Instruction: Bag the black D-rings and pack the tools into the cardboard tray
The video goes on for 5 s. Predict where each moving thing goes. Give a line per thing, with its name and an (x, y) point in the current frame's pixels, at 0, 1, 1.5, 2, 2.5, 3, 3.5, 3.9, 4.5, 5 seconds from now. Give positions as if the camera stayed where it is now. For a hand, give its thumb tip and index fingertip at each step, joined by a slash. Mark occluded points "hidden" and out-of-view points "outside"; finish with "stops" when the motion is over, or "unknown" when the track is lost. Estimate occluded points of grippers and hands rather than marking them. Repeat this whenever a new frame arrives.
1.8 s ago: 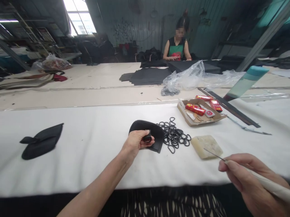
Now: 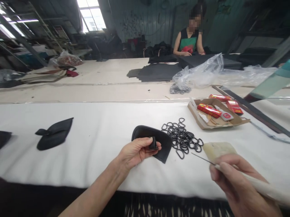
black leather pouch with loop tab: (152, 142) (149, 142) (150, 143) (149, 144) (141, 158) (139, 171) (140, 175) (141, 176) (144, 179) (139, 180)
awl with white wrapped handle: (254, 183) (182, 150) (194, 157) (183, 164) (171, 170) (166, 170) (172, 172) (174, 178) outside outside
left hand: (152, 140)/(153, 141) (152, 140)/(155, 143) (152, 141)/(154, 145) (151, 142)/(153, 148) (145, 159)/(147, 170) (143, 172)/(144, 185) (143, 174)/(145, 188) (142, 174)/(145, 191) (140, 173)/(142, 192) (139, 173)/(144, 205)
right hand: (218, 163)/(218, 173) (161, 142)/(164, 149) (168, 150)/(171, 155) unknown

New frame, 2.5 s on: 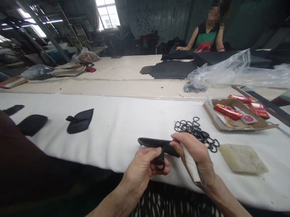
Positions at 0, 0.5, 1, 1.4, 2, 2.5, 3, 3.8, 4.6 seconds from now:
black leather pouch with loop tab: (159, 148) (157, 159) (159, 163) (159, 164) (162, 167) (158, 167) (165, 174) (162, 175) (168, 182)
awl with white wrapped handle: (189, 162) (184, 161) (190, 164) (192, 169) outside (183, 204) (179, 168) (181, 171) (190, 166)
left hand: (163, 149)/(165, 159) (161, 160)/(161, 172) (160, 162)/(162, 175) (159, 162)/(162, 177) (159, 160)/(160, 177) (158, 160)/(163, 188) (160, 167)/(169, 162) (159, 158)/(157, 150) (161, 163)/(163, 156)
right hand: (173, 142)/(169, 139) (167, 146)/(166, 149) (168, 150)/(168, 153) (170, 153)/(170, 156) (203, 202)/(189, 196) (175, 176)/(171, 188) (168, 164)/(171, 165) (172, 160)/(175, 160) (175, 164)/(181, 162)

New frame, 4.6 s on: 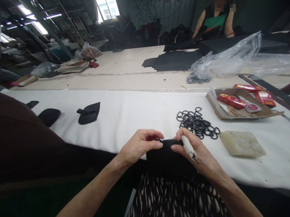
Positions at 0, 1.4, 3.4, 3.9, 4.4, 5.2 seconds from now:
black leather pouch with loop tab: (168, 159) (170, 156) (80, 117) hidden hidden hidden
awl with white wrapped handle: (188, 146) (189, 140) (237, 179) hidden outside outside
left hand: (162, 145)/(164, 139) (164, 141)/(163, 128) (96, 134)/(94, 131) (153, 136)/(151, 132) (155, 134)/(152, 130) (158, 131)/(155, 128)
right hand: (174, 145)/(180, 144) (175, 142)/(180, 141) (221, 164)/(221, 158) outside outside outside

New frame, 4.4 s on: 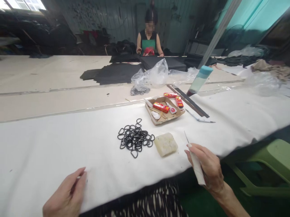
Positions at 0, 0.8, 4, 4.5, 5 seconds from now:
awl with white wrapped handle: (196, 164) (205, 138) (176, 132) stops
pair of black D-rings: hidden hidden (113, 137) (119, 137) (97, 137)
left hand: (85, 178)/(82, 173) (88, 174)/(86, 169) (86, 178)/(88, 170) (119, 138)/(121, 137) (96, 137)/(99, 138)
right hand: (189, 155)/(187, 152) (194, 133)/(192, 134) (130, 109)/(127, 107) unknown

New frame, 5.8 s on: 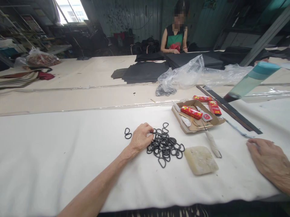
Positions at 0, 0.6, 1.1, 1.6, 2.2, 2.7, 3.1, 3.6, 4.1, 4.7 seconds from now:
pair of black D-rings: (152, 132) (141, 130) (132, 128) (132, 128) (132, 128) (132, 128) (132, 128) (132, 128) (132, 128) hidden
pair of black D-rings: hidden (156, 133) (150, 130) (142, 126) hidden hidden hidden hidden hidden hidden
pair of black D-rings: (165, 128) (165, 128) (165, 128) (166, 128) (141, 128) stops
pair of black D-rings: hidden hidden hidden hidden (149, 145) (148, 144) (142, 137) hidden hidden hidden
pair of black D-rings: hidden hidden hidden hidden hidden hidden (149, 149) (149, 148) (149, 148) (141, 138)
left hand: (151, 135)/(154, 134) (137, 129)/(140, 128) (147, 131)/(150, 133) (165, 127)/(168, 129) (141, 128)/(144, 128) (148, 145)/(151, 146) (140, 137)/(141, 141) (149, 147)/(153, 147) (147, 147)/(150, 147) (143, 141)/(147, 142)

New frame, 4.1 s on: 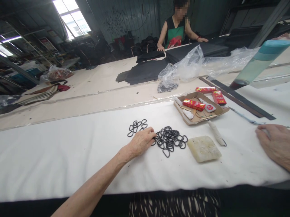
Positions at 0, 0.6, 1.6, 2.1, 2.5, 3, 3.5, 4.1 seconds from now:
pair of black D-rings: (154, 140) (145, 132) hidden hidden hidden hidden hidden hidden
pair of black D-rings: hidden hidden (160, 142) (158, 142) (159, 141) (148, 129) hidden hidden
left hand: (151, 139)/(154, 140) (146, 135)/(151, 135) (149, 135)/(152, 135) (154, 143)/(157, 144) (157, 142)/(159, 144) (149, 135)/(149, 136) (156, 137)/(161, 136) (157, 142)/(161, 141)

